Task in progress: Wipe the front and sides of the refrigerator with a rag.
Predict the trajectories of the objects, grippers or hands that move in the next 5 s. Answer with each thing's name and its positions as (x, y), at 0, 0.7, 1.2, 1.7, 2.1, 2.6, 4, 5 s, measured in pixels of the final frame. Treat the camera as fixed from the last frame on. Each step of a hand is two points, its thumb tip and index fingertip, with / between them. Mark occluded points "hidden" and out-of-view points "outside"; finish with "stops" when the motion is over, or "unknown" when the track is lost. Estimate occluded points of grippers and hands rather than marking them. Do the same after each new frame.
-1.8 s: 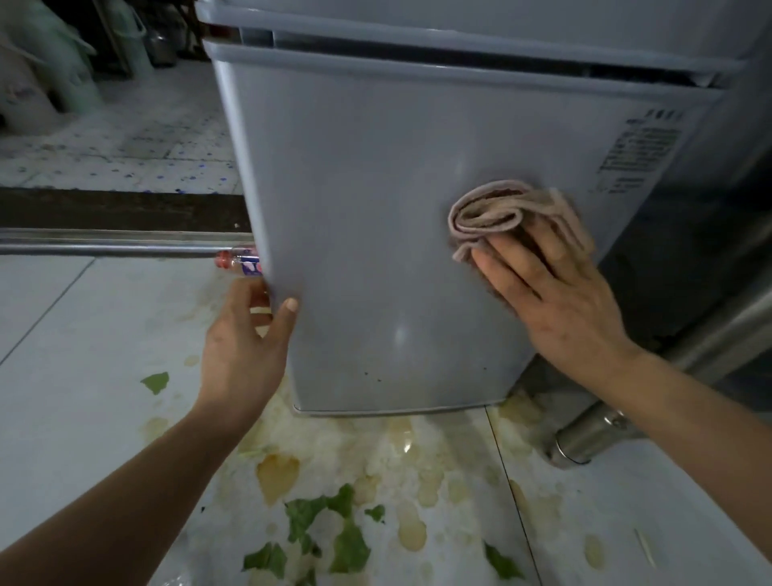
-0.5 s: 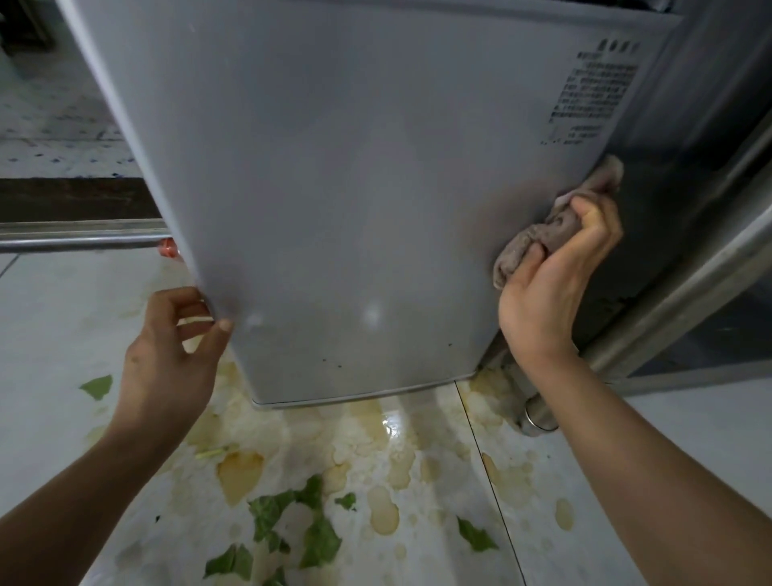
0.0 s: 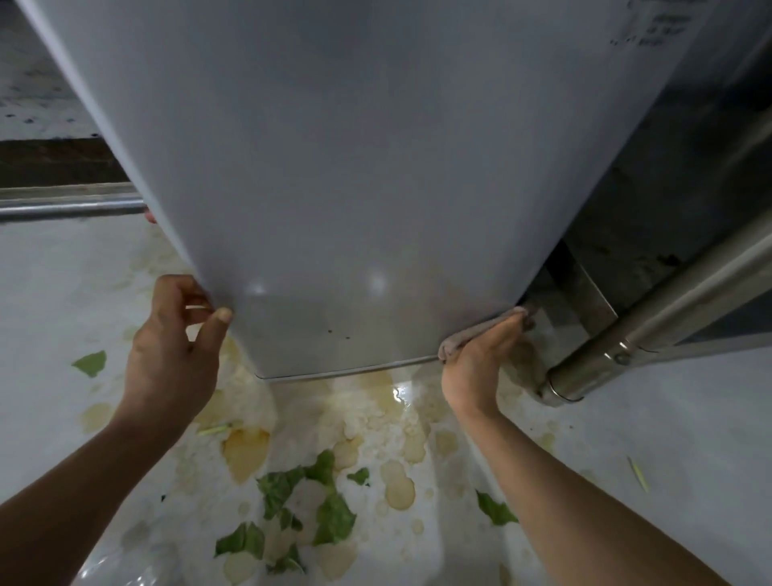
pinkish-brown rag: (476, 335) (406, 325) (348, 315) (299, 249) (236, 293) (273, 349) (446, 353) (495, 331)
left hand: (225, 304)/(212, 296) (230, 302)/(212, 294) (229, 308)/(222, 304) (179, 341)/(195, 311) (142, 367)/(159, 345) (143, 386)/(166, 364) (245, 338)/(237, 331) (246, 338)/(237, 333)
right hand: (465, 320)/(520, 293) (378, 346)/(392, 316) (333, 336)/(321, 326) (274, 270)/(259, 250) (245, 317)/(203, 299) (278, 385)/(245, 359) (472, 382)/(435, 349) (495, 334)/(518, 299)

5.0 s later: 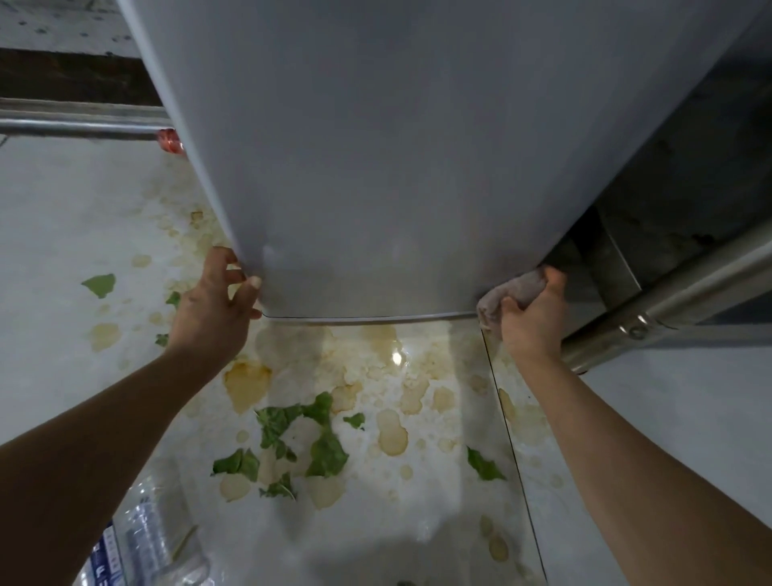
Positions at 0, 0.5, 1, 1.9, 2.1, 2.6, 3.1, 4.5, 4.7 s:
pinkish-brown rag: (507, 297) (501, 309) (565, 234) outside outside hidden hidden hidden hidden
left hand: (255, 273)/(246, 267) (257, 273)/(247, 267) (244, 214)/(224, 199) (183, 10)/outside outside unknown
right hand: (506, 300)/(535, 267) (511, 303)/(524, 282) (571, 231)/(613, 184) outside outside unknown

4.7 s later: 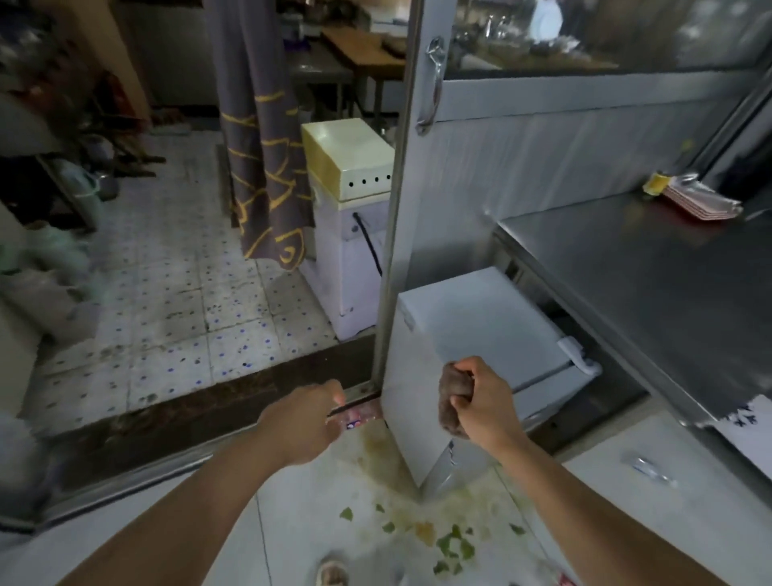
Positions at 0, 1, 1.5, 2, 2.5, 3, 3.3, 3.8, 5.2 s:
pinkish-brown rag: (455, 396) (420, 395) (457, 401) (473, 407) (454, 421) (426, 390) (432, 344) (418, 329) (401, 345)
left hand: (344, 418)/(342, 397) (376, 333)/(392, 324) (396, 345)/(417, 334) (422, 341)/(434, 327) (420, 339)/(430, 325) (413, 325)/(419, 308) (403, 311)/(410, 293) (400, 312)/(404, 290) (371, 332)/(375, 315)
right hand: (466, 396)/(451, 379) (420, 398)/(427, 387) (451, 411)/(456, 405) (462, 412)/(469, 399) (449, 427)/(454, 413) (416, 398)/(423, 383) (423, 348)/(432, 335) (411, 339)/(412, 322) (395, 358)/(393, 340)

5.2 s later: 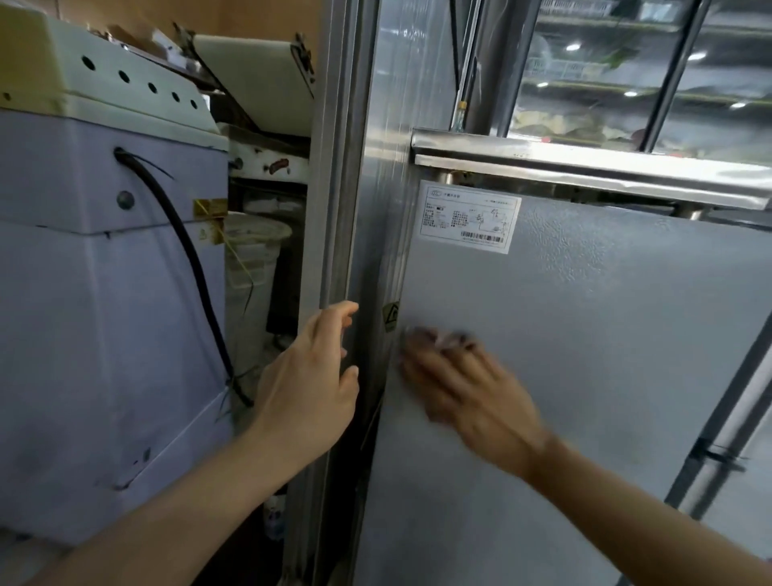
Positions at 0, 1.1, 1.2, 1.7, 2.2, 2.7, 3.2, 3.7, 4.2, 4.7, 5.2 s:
pinkish-brown rag: (434, 348) (537, 455) (554, 447) (619, 489) (719, 405) (647, 540) (531, 550) (516, 451) (497, 405) (416, 437) (359, 492)
left hand: (357, 361)/(358, 297) (418, 412)/(404, 335) (431, 420)/(428, 347) (497, 451)/(528, 380) (515, 458)/(559, 398) (464, 496)/(506, 439) (433, 485)/(475, 437) (383, 484)/(416, 433) (361, 524)/(374, 445) (355, 526)/(349, 445) (321, 544)/(312, 475)
right hand: (431, 394)/(407, 352) (554, 508)/(516, 462) (582, 495)/(540, 447) (629, 543)/(604, 484) (696, 449)/(716, 398) (647, 577)/(635, 529) outside/(510, 560) (509, 505)/(489, 463) (491, 453)/(474, 415) (430, 478)/(399, 444) (385, 565)/(355, 535)

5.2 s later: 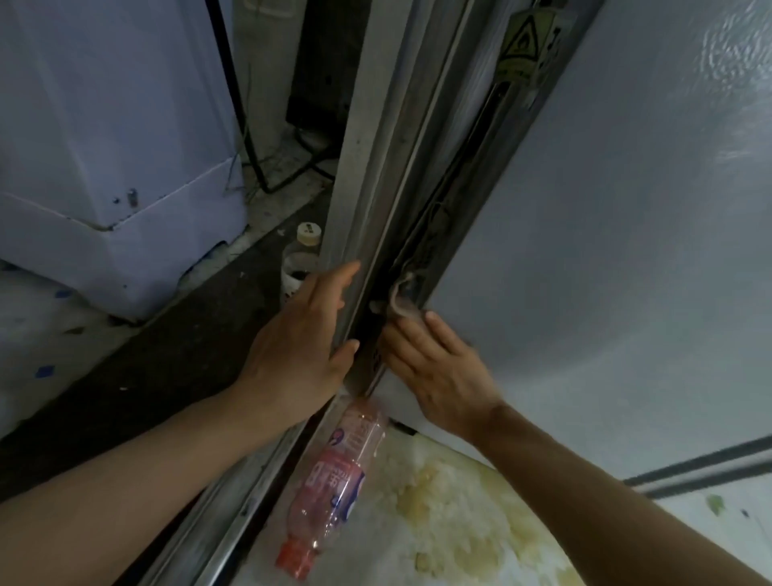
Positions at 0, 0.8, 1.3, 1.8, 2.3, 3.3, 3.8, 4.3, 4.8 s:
pinkish-brown rag: (403, 297) (461, 383) (587, 386) (721, 414) (738, 436) (620, 450) (561, 426) (498, 431) (409, 391)
left hand: (359, 337)/(359, 252) (440, 357)/(429, 276) (442, 365)/(430, 279) (429, 386)/(421, 293) (419, 390)/(409, 299) (404, 420)/(393, 339) (397, 423)/(392, 340) (387, 419)/(390, 340) (373, 413)/(381, 342)
right hand: (422, 374)/(391, 340) (480, 419)/(452, 384) (569, 405)/(554, 391) (702, 423)/(724, 420) (745, 464)/(749, 454) (606, 463)/(618, 456) (558, 444)/(558, 431) (496, 455)/(482, 435) (411, 418)/(402, 399)

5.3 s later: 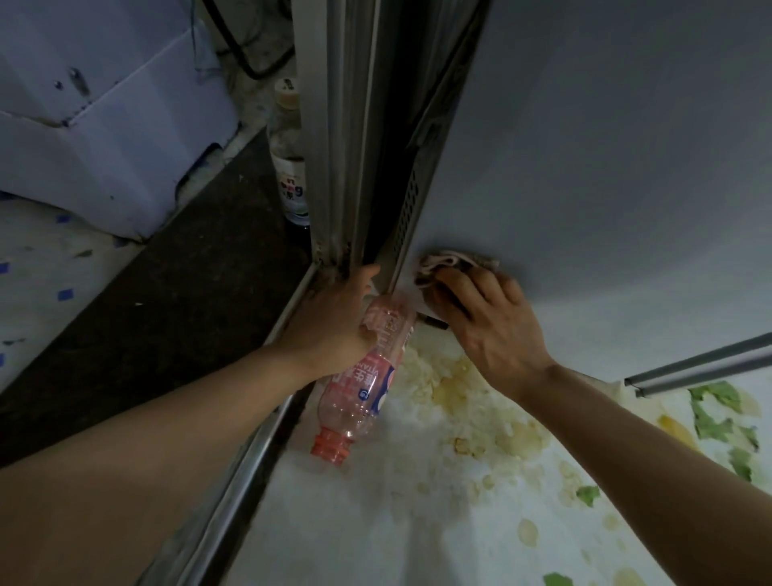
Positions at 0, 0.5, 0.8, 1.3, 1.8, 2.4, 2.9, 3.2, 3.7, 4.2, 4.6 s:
pinkish-brown rag: (451, 266) (489, 286) (481, 285) (391, 289) (474, 328) (475, 322) (631, 377) (680, 426) (643, 390) (700, 381) outside
pink plastic bottle with pink and blue label: (365, 377) (356, 397) (338, 422) (352, 438) stops
left hand: (378, 330)/(378, 257) (393, 347)/(385, 294) (386, 345)/(373, 286) (364, 305)/(380, 252) (390, 319)/(402, 245) (400, 329)/(400, 246) (479, 361)/(510, 307) (528, 370)/(579, 326) (605, 342)/(633, 336) (714, 319)/(763, 300) outside
right hand: (461, 300)/(437, 283) (506, 316)/(475, 301) (498, 314)/(469, 298) (406, 334)/(377, 307) (502, 355)/(460, 332) (483, 354)/(447, 326) (638, 410)/(614, 389) (669, 445)/(674, 418) (624, 393)/(673, 390) (683, 380)/(740, 381) outside

